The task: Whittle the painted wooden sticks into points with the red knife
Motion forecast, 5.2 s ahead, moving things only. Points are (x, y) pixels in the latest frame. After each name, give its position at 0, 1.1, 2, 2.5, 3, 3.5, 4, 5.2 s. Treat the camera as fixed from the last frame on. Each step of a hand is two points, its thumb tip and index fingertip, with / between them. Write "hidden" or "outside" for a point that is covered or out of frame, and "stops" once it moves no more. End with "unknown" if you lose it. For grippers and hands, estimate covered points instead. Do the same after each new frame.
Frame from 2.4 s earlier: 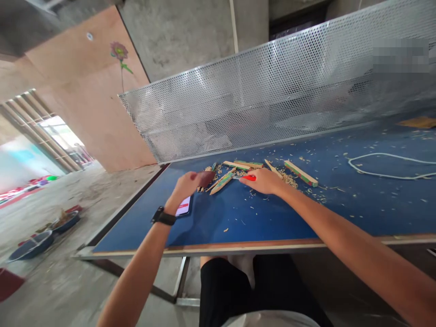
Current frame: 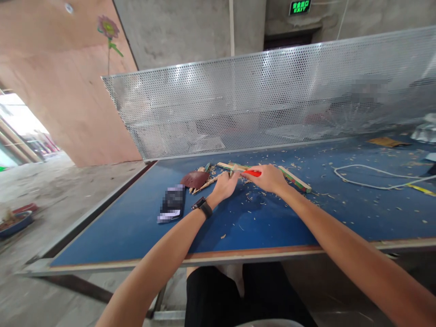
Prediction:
red utility knife: (252, 173) (264, 164) (250, 174) (252, 177) (252, 176) (252, 174) (250, 174) (249, 177)
pointed green-painted wooden stick: (231, 174) (229, 169) (226, 181) (227, 181) (229, 183) (229, 177) (227, 182) (226, 193)
left hand: (239, 171)/(235, 182) (233, 165)/(230, 175) (238, 169)/(232, 174) (241, 170)/(234, 179) (244, 171)/(234, 184) (242, 169)/(234, 179) (240, 172)/(234, 184) (175, 219)/(170, 205)
right hand: (242, 174)/(246, 173) (255, 161)/(260, 169) (241, 175)/(240, 175) (241, 178)/(242, 180) (242, 177)/(244, 179) (241, 176)/(242, 176) (242, 175)/(247, 176) (239, 177)/(245, 182)

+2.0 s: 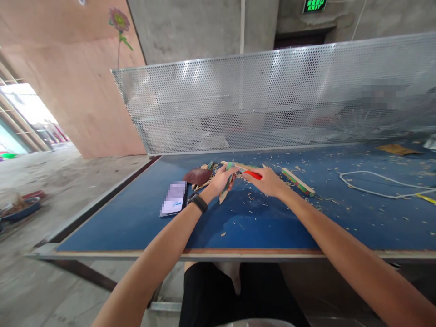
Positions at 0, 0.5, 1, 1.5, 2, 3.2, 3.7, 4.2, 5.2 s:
pointed green-painted wooden stick: (228, 180) (229, 179) (231, 182) (231, 176) (229, 180) (228, 192) stops
left hand: (240, 168)/(234, 174) (243, 170)/(236, 178) (247, 171)/(236, 183) (245, 169)/(236, 179) (243, 172)/(235, 183) (176, 214)/(171, 200) (180, 212)/(170, 195) (178, 199)/(172, 189) (178, 199)/(172, 186)
right hand: (243, 175)/(242, 175) (243, 178)/(244, 180) (244, 177)/(246, 178) (244, 176)/(244, 176) (244, 174)/(249, 176) (242, 176)/(247, 181) stops

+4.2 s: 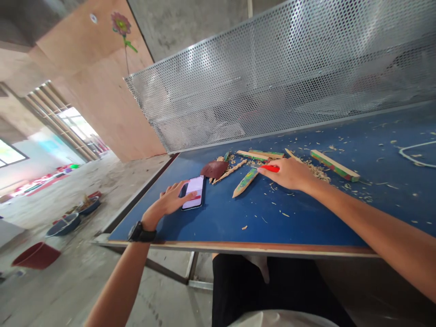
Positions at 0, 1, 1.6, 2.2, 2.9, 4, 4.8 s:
pointed green-painted wooden stick: (245, 183) (245, 183) (245, 183) (245, 183) (249, 160) (246, 159) (246, 156)
left hand: (196, 193)/(190, 183) (196, 192)/(190, 181) (202, 200)/(198, 187) (234, 206)/(229, 192) (252, 160)/(249, 166) (255, 164)/(251, 164) (260, 157)/(252, 159)
right hand: (258, 169)/(264, 172) (258, 169)/(265, 169) (258, 168)/(264, 171) (258, 168)/(265, 170) (261, 165)/(265, 172) (261, 163)/(259, 161) (259, 163)/(262, 159)

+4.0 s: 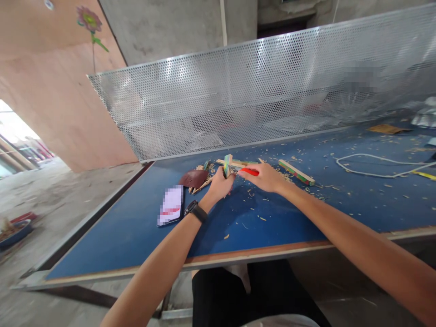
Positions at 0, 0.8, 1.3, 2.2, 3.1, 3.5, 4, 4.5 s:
red utility knife: (250, 172) (249, 170) (251, 165) (250, 170) (244, 169) (254, 164) (258, 161) (250, 169)
left hand: (235, 174)/(231, 173) (239, 167)/(232, 169) (235, 167)/(229, 173) (239, 165)/(233, 173) (237, 163)/(232, 173) (233, 170)/(227, 173) stops
right hand: (240, 173)/(238, 170) (239, 173)/(241, 169) (242, 164)/(247, 168) (239, 173)/(239, 171) (238, 170)/(243, 167) (248, 165)/(256, 168) (251, 160)/(255, 162) (242, 170)/(242, 173)

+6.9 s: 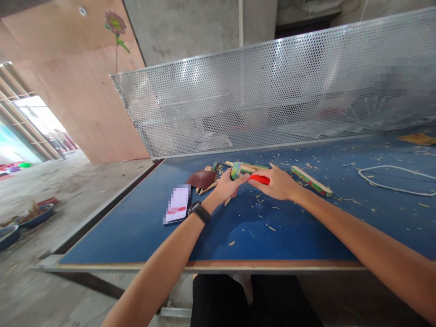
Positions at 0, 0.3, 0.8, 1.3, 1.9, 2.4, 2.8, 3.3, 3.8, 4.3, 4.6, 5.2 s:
right hand: (249, 181)/(248, 182) (248, 180)/(248, 175) (248, 178)/(247, 173) (247, 179)/(246, 173) (246, 180)/(246, 180) (246, 178)/(246, 173) (246, 180)/(247, 182) (247, 179)/(245, 175) (246, 179)/(246, 180) (246, 178)/(245, 171) stops

